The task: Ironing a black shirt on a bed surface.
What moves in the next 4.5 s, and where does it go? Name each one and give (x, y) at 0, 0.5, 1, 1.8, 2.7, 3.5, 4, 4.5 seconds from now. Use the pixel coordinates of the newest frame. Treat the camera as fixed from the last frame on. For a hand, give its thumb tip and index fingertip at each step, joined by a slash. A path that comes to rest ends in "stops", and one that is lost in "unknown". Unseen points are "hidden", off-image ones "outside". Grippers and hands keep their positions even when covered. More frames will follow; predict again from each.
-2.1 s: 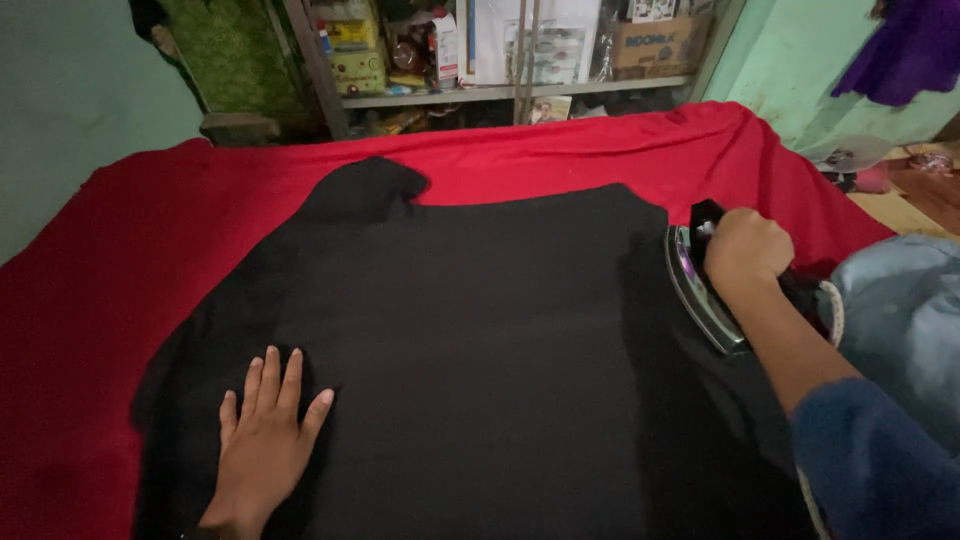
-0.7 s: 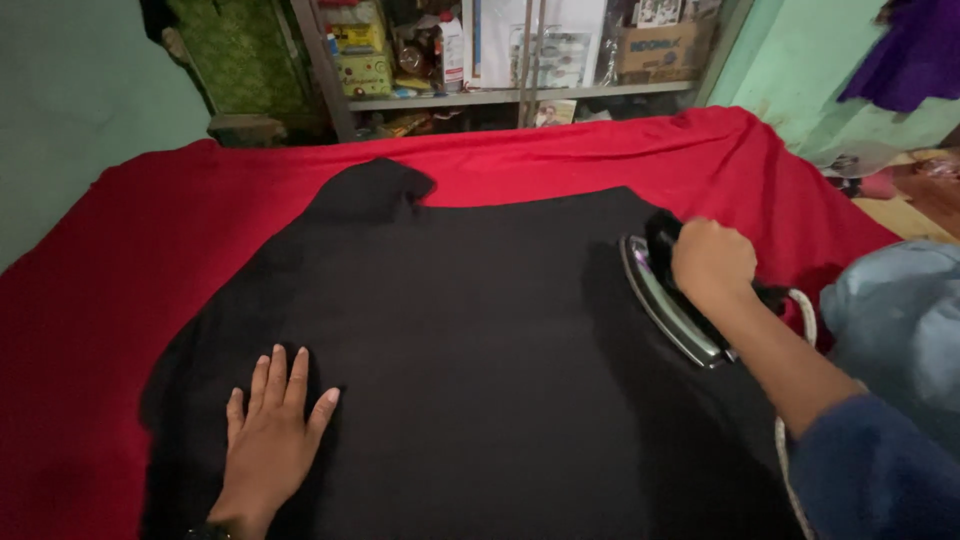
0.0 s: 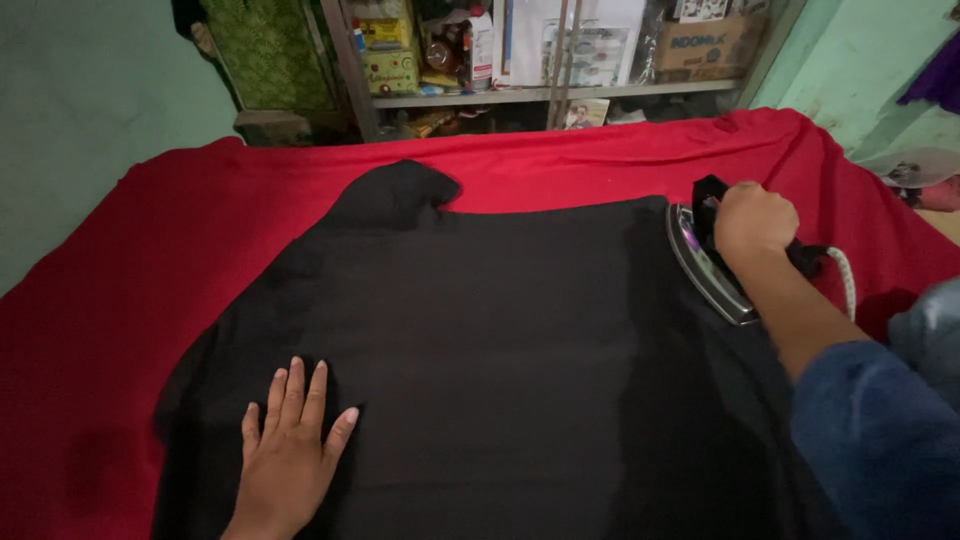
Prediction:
black and chrome clothes iron: (727, 258) (686, 295) (613, 370) (651, 398) (486, 415) (383, 419) (530, 433) (548, 440)
left hand: (352, 414)/(317, 363) (350, 414)/(315, 367) (349, 416)/(312, 369) (347, 415)/(311, 366) (334, 420)/(307, 367) (249, 399)/(230, 361) (247, 398)/(222, 359) (295, 403)/(282, 360)
right hand: (735, 202)/(748, 204) (678, 252)/(701, 235) (589, 339)/(611, 317) (625, 372)/(627, 338) (452, 382)/(464, 361) (349, 387)/(370, 364) (498, 397)/(522, 378) (516, 405)/(534, 381)

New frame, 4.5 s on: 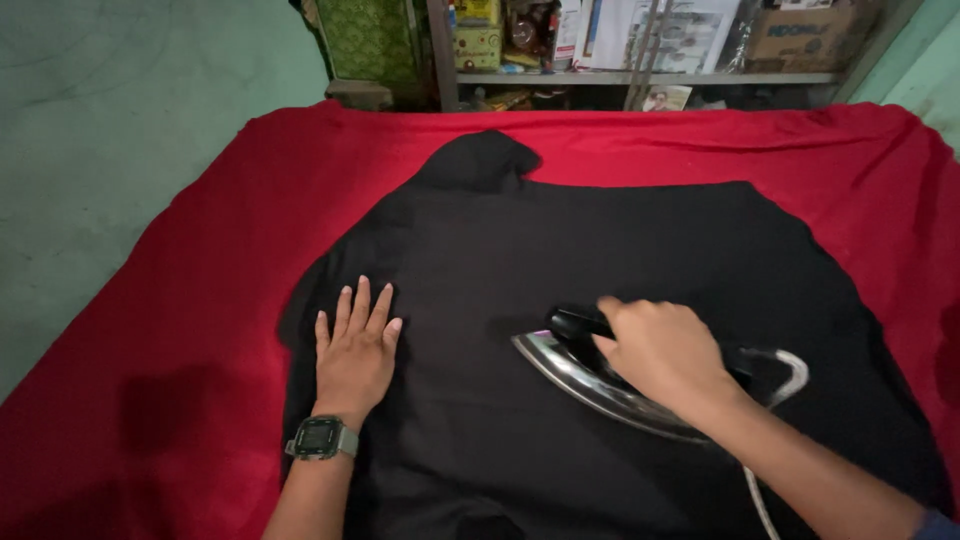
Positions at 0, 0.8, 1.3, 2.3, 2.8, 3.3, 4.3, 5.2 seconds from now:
black and chrome clothes iron: (622, 374) (586, 366) (761, 382) (619, 411) (507, 411) (676, 443) (619, 486) (727, 490)
left hand: (396, 321)/(385, 285) (390, 321)/(383, 286) (391, 320)/(384, 285) (389, 319)/(381, 284) (389, 322)/(382, 285) (389, 321)/(380, 287) (420, 332)/(415, 299) (414, 331)/(414, 298)
right hand: (596, 339)/(613, 322) (562, 342)/(583, 318) (737, 344)/(765, 329) (597, 401)/(602, 363) (483, 390)/(496, 369) (658, 423)/(681, 397) (603, 479)/(599, 429) (716, 482)/(715, 424)

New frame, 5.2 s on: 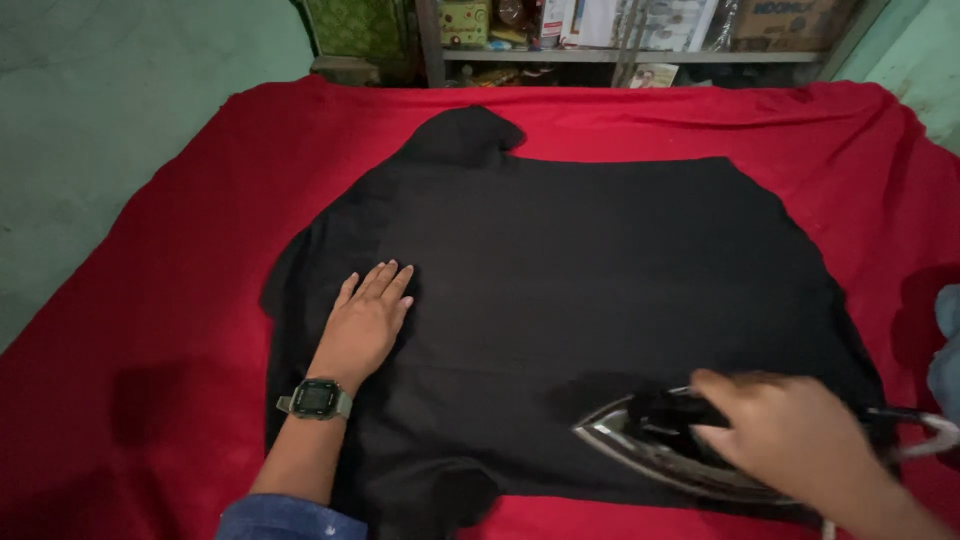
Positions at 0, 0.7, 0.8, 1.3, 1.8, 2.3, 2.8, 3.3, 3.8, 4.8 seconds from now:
black and chrome clothes iron: (713, 445) (729, 433) (696, 426) (510, 386) (537, 380) (720, 372) (749, 349) (620, 327) (496, 318) (789, 342)
right hand: (702, 438)/(703, 384) (720, 401)/(730, 374) (684, 397)/(693, 361) (489, 368)/(506, 349) (516, 366)/(534, 341) (693, 343)/(717, 322) (732, 303)/(750, 295) (598, 296)/(618, 284) (474, 294)/(491, 278) (778, 303)/(800, 283)

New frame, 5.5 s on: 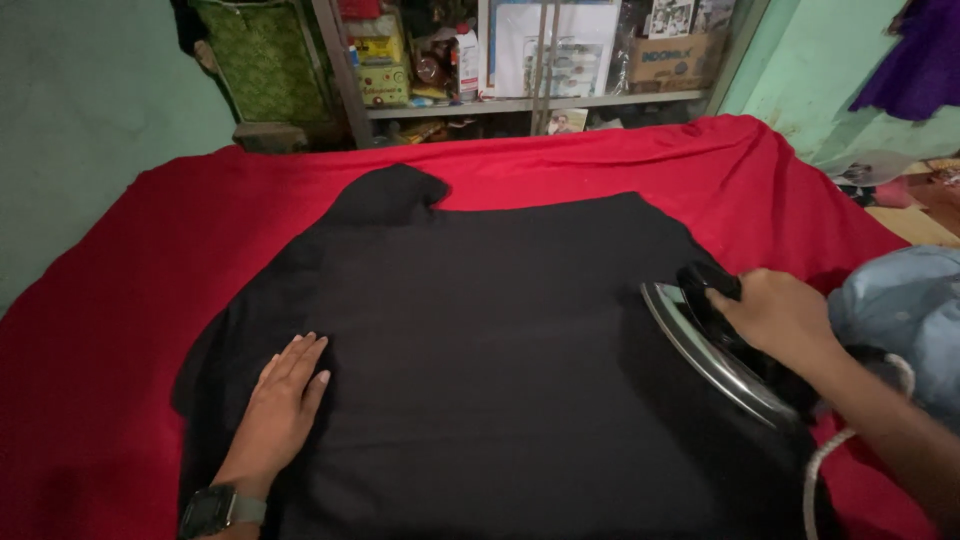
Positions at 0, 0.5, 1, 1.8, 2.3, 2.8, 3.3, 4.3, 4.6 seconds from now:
black and chrome clothes iron: (727, 348) (684, 292) (663, 251) (699, 270) (701, 265) (700, 255) (720, 279) (676, 322) (652, 295)
right hand: (712, 293)/(746, 305) (664, 232)/(687, 254) (646, 193)/(670, 204) (680, 209)/(708, 217) (686, 207)/(716, 213) (685, 196)/(713, 203) (704, 216)/(731, 225) (653, 255)/(686, 268) (628, 233)/(659, 245)

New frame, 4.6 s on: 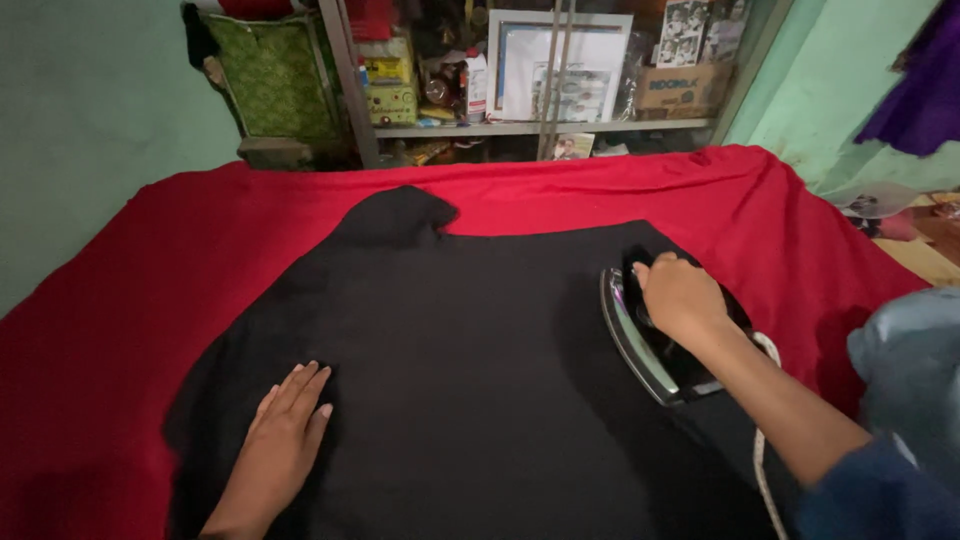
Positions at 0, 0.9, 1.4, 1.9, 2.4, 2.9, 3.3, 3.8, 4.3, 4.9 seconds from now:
black and chrome clothes iron: (663, 330) (637, 294) (572, 279) (503, 259) (536, 254) (617, 251) (648, 260) (580, 271) (474, 279) (380, 286)
right hand: (639, 267)/(669, 279) (610, 252)/(635, 245) (544, 249)/(567, 236) (481, 233)/(498, 218) (522, 233)/(526, 214) (607, 226)/(607, 202) (638, 233)/(635, 215) (568, 248)/(562, 225) (458, 256)/(455, 235) (358, 261)/(361, 245)

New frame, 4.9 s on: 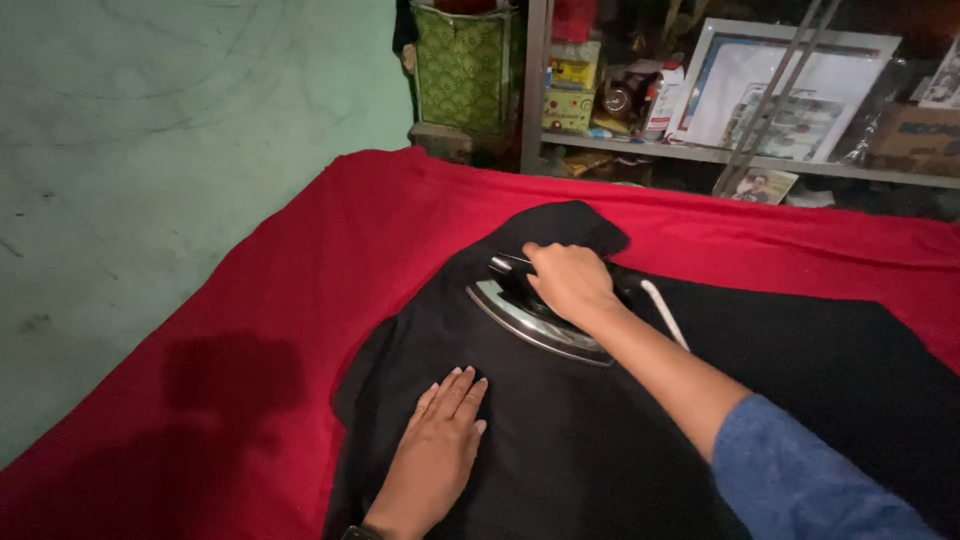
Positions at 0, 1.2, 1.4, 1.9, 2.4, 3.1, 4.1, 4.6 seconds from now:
black and chrome clothes iron: (546, 310) (609, 340) (594, 340) (515, 328) (559, 354) (503, 342) (672, 383) (769, 403)
left hand: (479, 423)/(478, 381) (479, 424)/(445, 365) (478, 426)/(445, 365) (481, 426)/(439, 368) (479, 426)/(416, 369) (476, 421)/(415, 370) (476, 431)/(450, 368) (470, 434)/(444, 373)
right hand: (529, 278)/(536, 261) (591, 305)/(597, 285) (576, 311)/(580, 288) (494, 302)/(500, 282) (539, 330)/(536, 302) (484, 322)/(480, 295) (655, 353)/(652, 326) (754, 372)/(752, 338)

